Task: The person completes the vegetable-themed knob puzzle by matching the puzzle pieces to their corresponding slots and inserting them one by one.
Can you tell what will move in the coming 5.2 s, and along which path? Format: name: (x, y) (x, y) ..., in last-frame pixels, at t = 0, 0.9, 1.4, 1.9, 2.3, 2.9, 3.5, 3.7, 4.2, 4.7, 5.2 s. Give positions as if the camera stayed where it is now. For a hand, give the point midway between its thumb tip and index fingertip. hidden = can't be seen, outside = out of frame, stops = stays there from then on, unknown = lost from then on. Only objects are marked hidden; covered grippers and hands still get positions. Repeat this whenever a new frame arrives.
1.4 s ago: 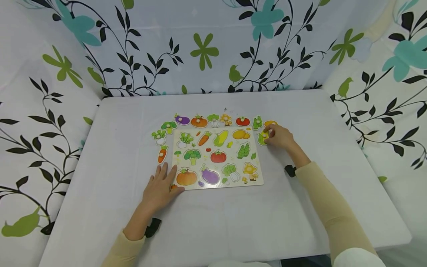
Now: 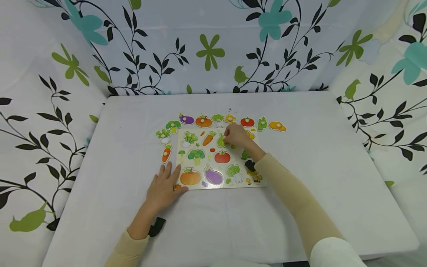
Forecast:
orange-yellow potato puzzle piece: (278, 126) (278, 126) (277, 126) (276, 126) (262, 125) (245, 135) stops
green pea pod puzzle piece: (262, 124) (262, 124) (262, 124) (262, 124) (262, 124) (262, 124) (262, 124) (262, 124) (262, 123) (263, 126) (247, 150)
right hand: (222, 139) (247, 123) (274, 125) (274, 126) (260, 127) (241, 136) (241, 136) (242, 132) (257, 123) (259, 126) (246, 149)

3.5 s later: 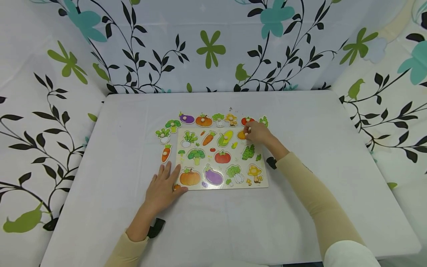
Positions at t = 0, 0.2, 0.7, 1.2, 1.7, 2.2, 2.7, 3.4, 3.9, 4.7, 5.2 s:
green pea pod puzzle piece: (264, 122) (264, 122) (263, 123) (265, 126) (249, 150) stops
red tomato puzzle piece: (248, 121) (248, 121) (248, 121) (248, 121) (248, 121) (248, 121) (248, 121) (248, 122) (235, 138) (222, 158) (222, 157)
right hand: (242, 136) (243, 132) (258, 122) (260, 126) (247, 149) (243, 152) (246, 120) (244, 121) (232, 138) (218, 158) (225, 127)

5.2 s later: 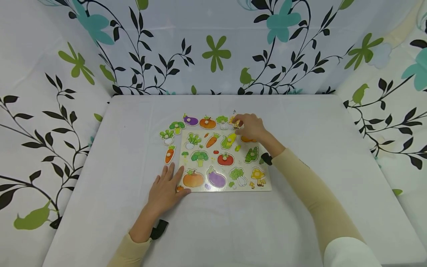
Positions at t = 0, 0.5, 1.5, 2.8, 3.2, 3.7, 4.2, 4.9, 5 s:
yellow mushroom puzzle piece: (234, 122) (235, 123) (258, 169) (259, 176) stops
green and white cabbage puzzle piece: (223, 122) (223, 122) (223, 122) (223, 122) (223, 122) (223, 122) (223, 120) (234, 168) (236, 173)
right hand: (229, 130) (231, 123) (255, 166) (253, 165) (236, 128) (220, 122) (220, 121) (233, 169) (234, 174)

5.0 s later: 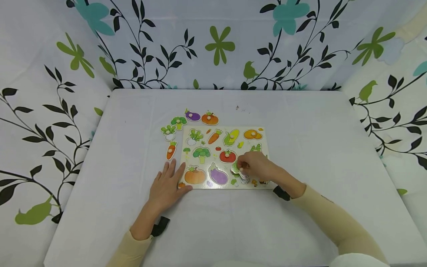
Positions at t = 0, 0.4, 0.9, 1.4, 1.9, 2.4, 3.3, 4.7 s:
orange carrot puzzle piece: (171, 151) (171, 151) (171, 151) (171, 151) (171, 151) (171, 150) (205, 134) (214, 137)
right hand: (237, 171) (237, 176) (246, 164) (263, 159) unknown

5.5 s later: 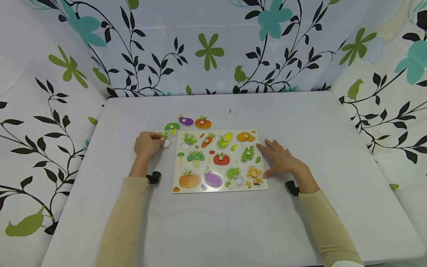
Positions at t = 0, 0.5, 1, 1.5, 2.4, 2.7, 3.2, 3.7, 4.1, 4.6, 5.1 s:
leafy white radish puzzle piece: (163, 140) (182, 141) (188, 142) stops
green broccoli puzzle piece: (172, 128) (172, 128) (172, 128) (172, 128) (173, 128) (170, 127) (186, 146) (196, 157) stops
left hand: (160, 139) (180, 139) (184, 141) (184, 139) (169, 127) (166, 127) (181, 144) (190, 157) (191, 159) (182, 123) (180, 117)

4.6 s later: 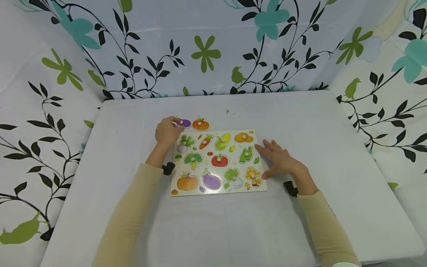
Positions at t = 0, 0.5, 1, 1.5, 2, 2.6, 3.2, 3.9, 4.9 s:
purple eggplant puzzle piece: (183, 123) (184, 122) (184, 123) (193, 135) (206, 177) (212, 182) stops
left hand: (179, 125) (177, 119) (178, 122) (187, 134) (201, 175) (207, 183) (198, 136) (196, 120) (189, 124)

